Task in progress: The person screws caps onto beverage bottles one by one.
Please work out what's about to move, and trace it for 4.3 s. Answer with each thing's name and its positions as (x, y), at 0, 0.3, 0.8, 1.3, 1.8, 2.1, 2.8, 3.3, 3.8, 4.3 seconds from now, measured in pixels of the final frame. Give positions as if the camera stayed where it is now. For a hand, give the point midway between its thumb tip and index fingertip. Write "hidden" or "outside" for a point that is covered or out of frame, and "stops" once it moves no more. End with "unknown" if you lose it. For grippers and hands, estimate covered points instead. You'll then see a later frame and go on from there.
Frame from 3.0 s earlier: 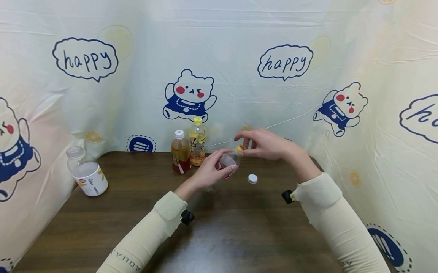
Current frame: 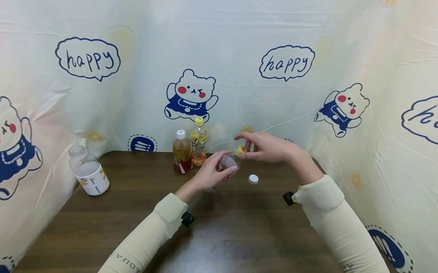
clear bottle with red label: (225, 167) (226, 167) (220, 163) (205, 154) (202, 153) stops
orange-yellow bottle cap: (241, 152) (241, 152) (231, 142) (206, 129) (203, 128) stops
left hand: (229, 160) (229, 160) (220, 153) (200, 139) (198, 138) (198, 140) (181, 145) (144, 143) (87, 142) (66, 152)
right hand: (231, 150) (234, 154) (233, 151) (242, 167) (243, 171) (243, 172) (246, 171) (244, 174) (240, 173) (241, 177)

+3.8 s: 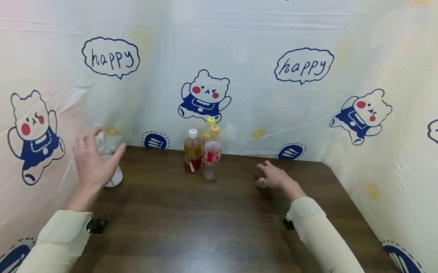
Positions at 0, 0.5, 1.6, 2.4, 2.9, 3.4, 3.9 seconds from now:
wide clear bottle with white label: (110, 166) (110, 166) (126, 164) (159, 167) (170, 168) (184, 170) (197, 174)
white bottle cap: (261, 183) (260, 183) (264, 176) (261, 167) (259, 169) stops
left hand: (106, 136) (86, 144) (119, 149) (155, 152) (166, 153) (182, 155) (196, 160)

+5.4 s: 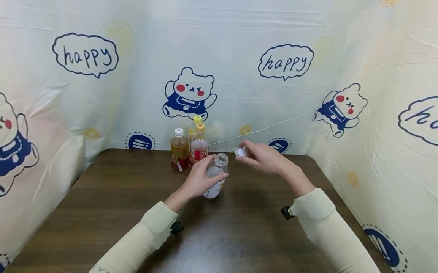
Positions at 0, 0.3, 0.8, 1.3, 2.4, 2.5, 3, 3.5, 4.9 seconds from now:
wide clear bottle with white label: (216, 178) (219, 179) (225, 180) (226, 180) (230, 181) stops
white bottle cap: (241, 153) (238, 154) (235, 157) (235, 160) (243, 161) stops
left hand: (217, 166) (222, 167) (227, 169) (229, 168) (235, 168) stops
right hand: (231, 155) (227, 156) (225, 161) (225, 163) (232, 159) (233, 160) (237, 164) (233, 156) (237, 166)

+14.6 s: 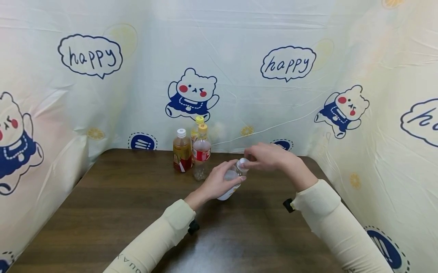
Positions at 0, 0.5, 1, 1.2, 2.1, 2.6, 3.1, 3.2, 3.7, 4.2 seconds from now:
wide clear bottle with white label: (231, 181) (231, 182) (231, 181) (231, 182) (232, 182) (231, 181) (225, 182) (220, 183) (174, 166) (158, 156)
white bottle cap: (244, 163) (244, 163) (244, 164) (244, 165) (245, 163) (244, 164) (235, 163) (229, 164) (175, 147) (155, 137)
left hand: (236, 169) (236, 169) (236, 169) (236, 169) (237, 170) (236, 170) (229, 169) (223, 169) (171, 152) (151, 141)
right hand: (239, 166) (234, 163) (238, 167) (239, 165) (240, 168) (235, 168) (230, 167) (230, 168) (241, 171) (247, 178)

